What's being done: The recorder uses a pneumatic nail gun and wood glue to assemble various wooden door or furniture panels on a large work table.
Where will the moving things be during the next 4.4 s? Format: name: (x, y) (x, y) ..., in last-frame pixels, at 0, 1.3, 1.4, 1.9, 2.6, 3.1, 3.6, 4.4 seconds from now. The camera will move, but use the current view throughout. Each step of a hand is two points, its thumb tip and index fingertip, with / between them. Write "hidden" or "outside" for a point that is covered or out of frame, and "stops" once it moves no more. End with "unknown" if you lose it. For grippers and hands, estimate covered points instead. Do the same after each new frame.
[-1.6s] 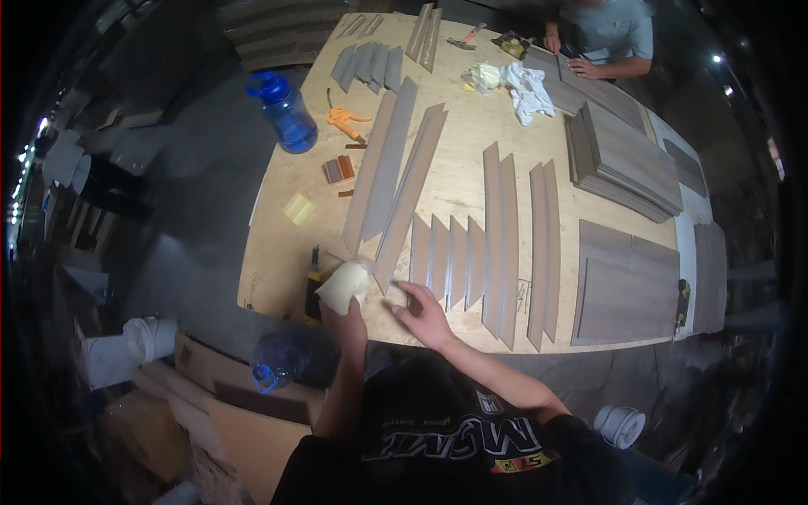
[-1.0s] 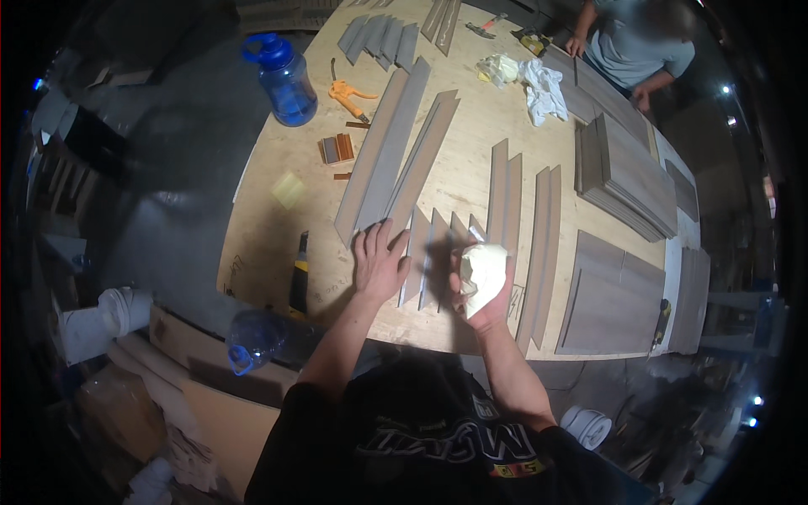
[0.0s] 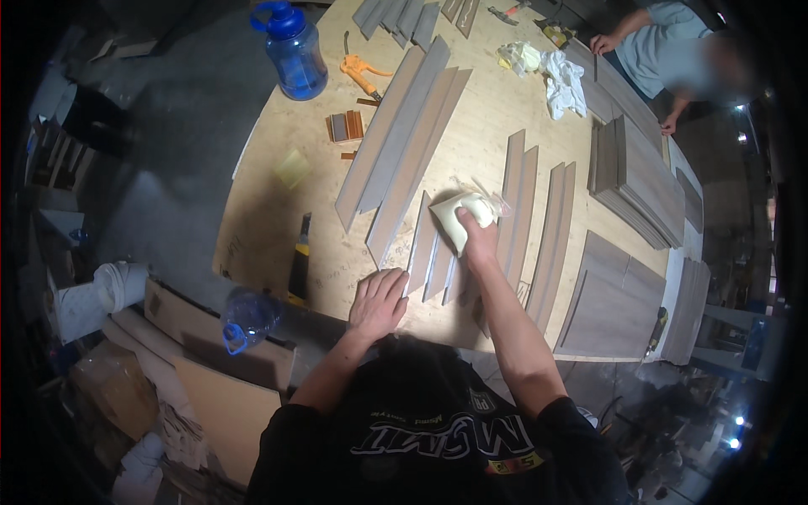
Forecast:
plastic bag of white glue: (462, 216) (451, 286) (449, 288) (482, 232) (474, 277) (478, 287) (500, 233) (482, 301)
right hand: (461, 211)/(465, 202) (444, 287)/(452, 274) (440, 289)/(451, 273) (481, 225)/(486, 218) (469, 273)/(474, 266) (479, 283)/(483, 273) (497, 226)/(502, 220) (477, 299)/(483, 290)

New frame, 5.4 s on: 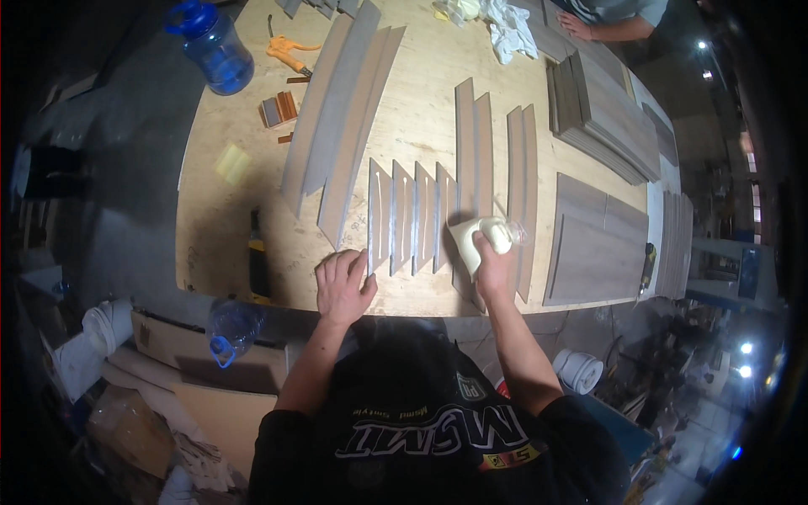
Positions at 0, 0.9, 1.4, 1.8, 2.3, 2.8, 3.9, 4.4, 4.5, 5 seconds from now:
plastic bag of white glue: (480, 240) (525, 263) (530, 213) (501, 128) (489, 109) (495, 156) (486, 304) (516, 164) (512, 142) (507, 129)
left hand: (369, 278)/(365, 254) (366, 280)/(364, 255) (332, 284)/(327, 263) (312, 262)/(303, 249) (309, 268)/(302, 254) (312, 260)/(306, 247) (311, 257)/(300, 237) (308, 260)/(298, 241) stops
right hand: (477, 234)/(482, 226) (546, 257)/(524, 228) (554, 202)/(525, 187) (509, 120)/(507, 122) (488, 98)/(492, 103) (491, 147)/(497, 147) (478, 301)/(486, 297) (523, 156)/(520, 156) (518, 133)/(516, 136) (503, 120)/(508, 123)

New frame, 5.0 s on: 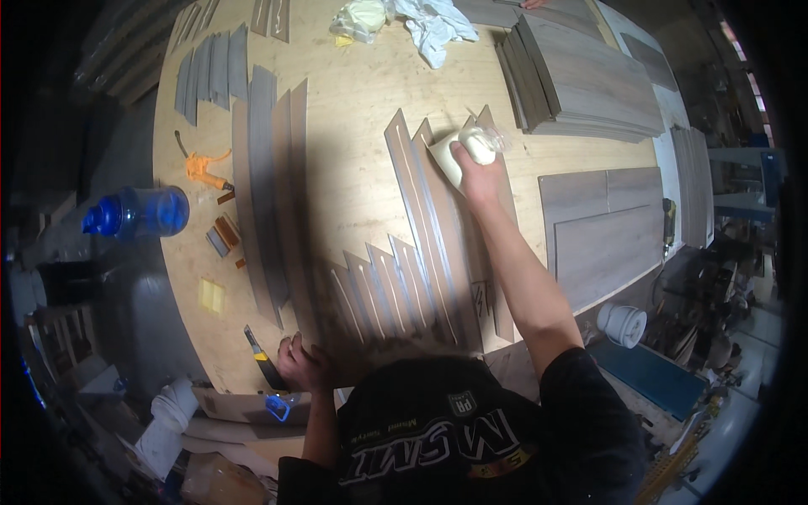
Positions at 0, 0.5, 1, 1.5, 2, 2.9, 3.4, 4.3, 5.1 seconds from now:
plastic bag of white glue: (462, 151) (489, 253) (501, 335) (514, 332) (517, 166) (523, 230) (532, 322) (545, 209) (518, 134)
right hand: (453, 145)/(463, 140) (479, 249)/(490, 238) (492, 331)/(503, 319) (515, 328)/(516, 318) (516, 155)/(515, 154) (517, 222)/(522, 215) (524, 316)/(529, 310) (544, 200)/(544, 192) (509, 125)/(513, 124)

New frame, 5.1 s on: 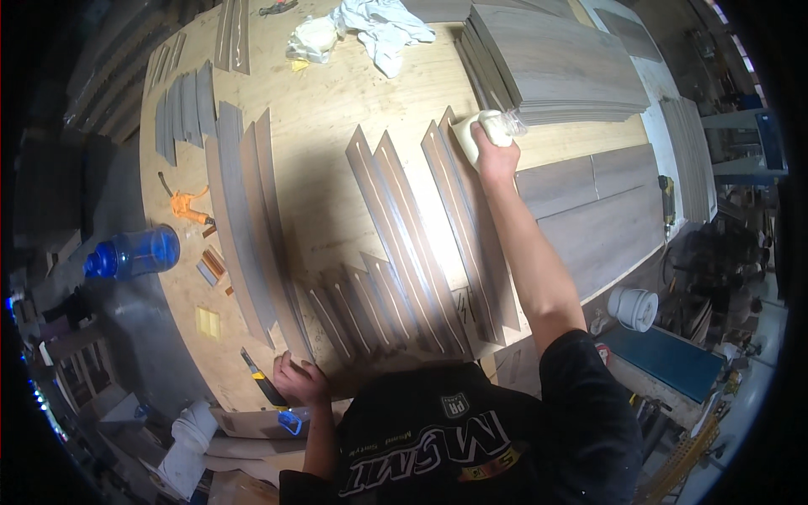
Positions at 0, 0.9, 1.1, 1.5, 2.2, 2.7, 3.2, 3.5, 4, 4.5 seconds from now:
plastic bag of white glue: (484, 133) (536, 304) (537, 330) (538, 338) (351, 393) (284, 392) stops
long mitered wood trim strip: (490, 221) (490, 221) (490, 221) (490, 221) (490, 221) (490, 221) (490, 221) (490, 221) (497, 233) (555, 266)
left hand: (302, 365)/(286, 354) (299, 360)/(283, 349) (298, 359)/(282, 348) (297, 358)/(281, 347) (387, 396)/(360, 371) (313, 390)/(292, 389) (316, 405)/(316, 404) (375, 399)/(377, 403) (484, 368)/(481, 364) (559, 294)/(543, 268)
right hand: (474, 125)/(481, 122) (530, 296)/(535, 289) (531, 321)/(536, 316) (528, 330)/(534, 324) (374, 378)/(345, 351) (296, 371)/(278, 359) (345, 396)/(329, 384) (473, 362)/(472, 346) (508, 317)/(510, 304) (564, 358)/(559, 346)

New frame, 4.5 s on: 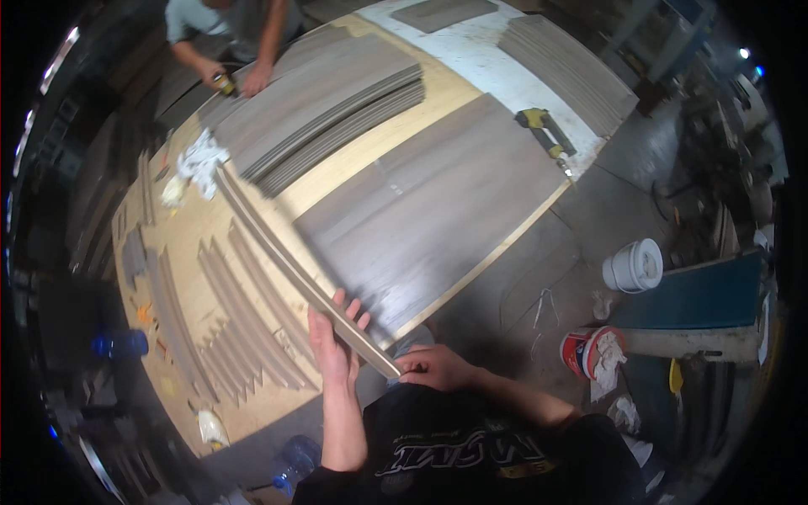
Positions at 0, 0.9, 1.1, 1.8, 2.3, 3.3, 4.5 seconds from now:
long mitered wood trim strip: (303, 284) (432, 191) (435, 189) (439, 188) (422, 199) (394, 210) (394, 210)
short mitered wood trim piece: (259, 347) (259, 347) (259, 347) (259, 347) (259, 347) (259, 347) (450, 205)
left hand: (317, 308)/(324, 290) (394, 241)/(383, 220) (392, 239)/(383, 216) (388, 238)/(381, 215) (349, 253)/(332, 244) (329, 260)/(321, 263) (436, 277)/(431, 268)
right hand: (405, 376)/(398, 364) (488, 157)/(489, 152) (486, 158)/(487, 155) (485, 158)/(486, 154) (491, 159)/(492, 154) (513, 138)/(511, 137) (452, 201)/(454, 186)

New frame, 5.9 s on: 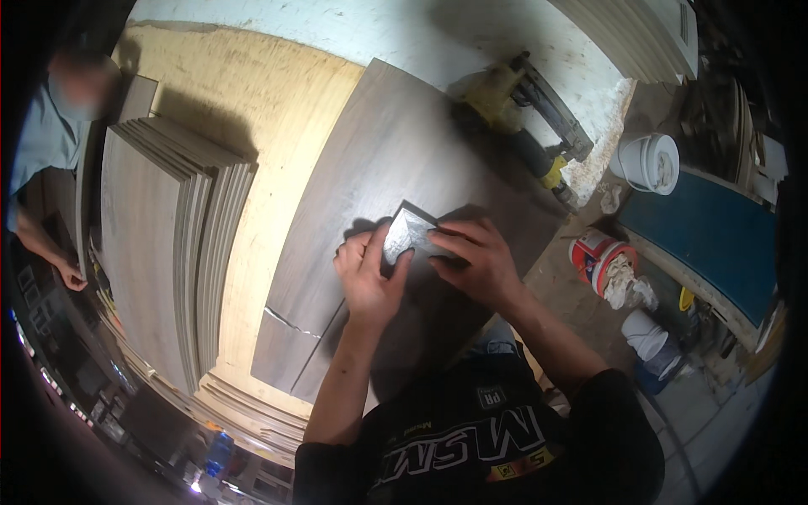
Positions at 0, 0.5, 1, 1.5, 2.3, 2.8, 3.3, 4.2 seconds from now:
long mitered wood trim strip: (252, 403) (252, 403) (252, 403) (272, 410) (260, 454) (413, 390) (435, 362) (438, 357)
short mitered wood trim piece: (461, 256) (453, 260) (411, 392) stops
left hand: (407, 256)/(387, 225) (412, 246)/(392, 216) (410, 325)/(379, 306) (333, 410)/(312, 413) (362, 452)/(351, 450) (401, 398)/(379, 386) (413, 380)/(393, 371) (416, 380)/(395, 371)
right hand: (440, 261)/(433, 236) (443, 253)/(438, 230) (470, 246)/(458, 225) (362, 406)/(340, 402) (331, 466)/(296, 463) (445, 367)/(422, 354) (454, 345)/(437, 334) (454, 344)/(434, 337)

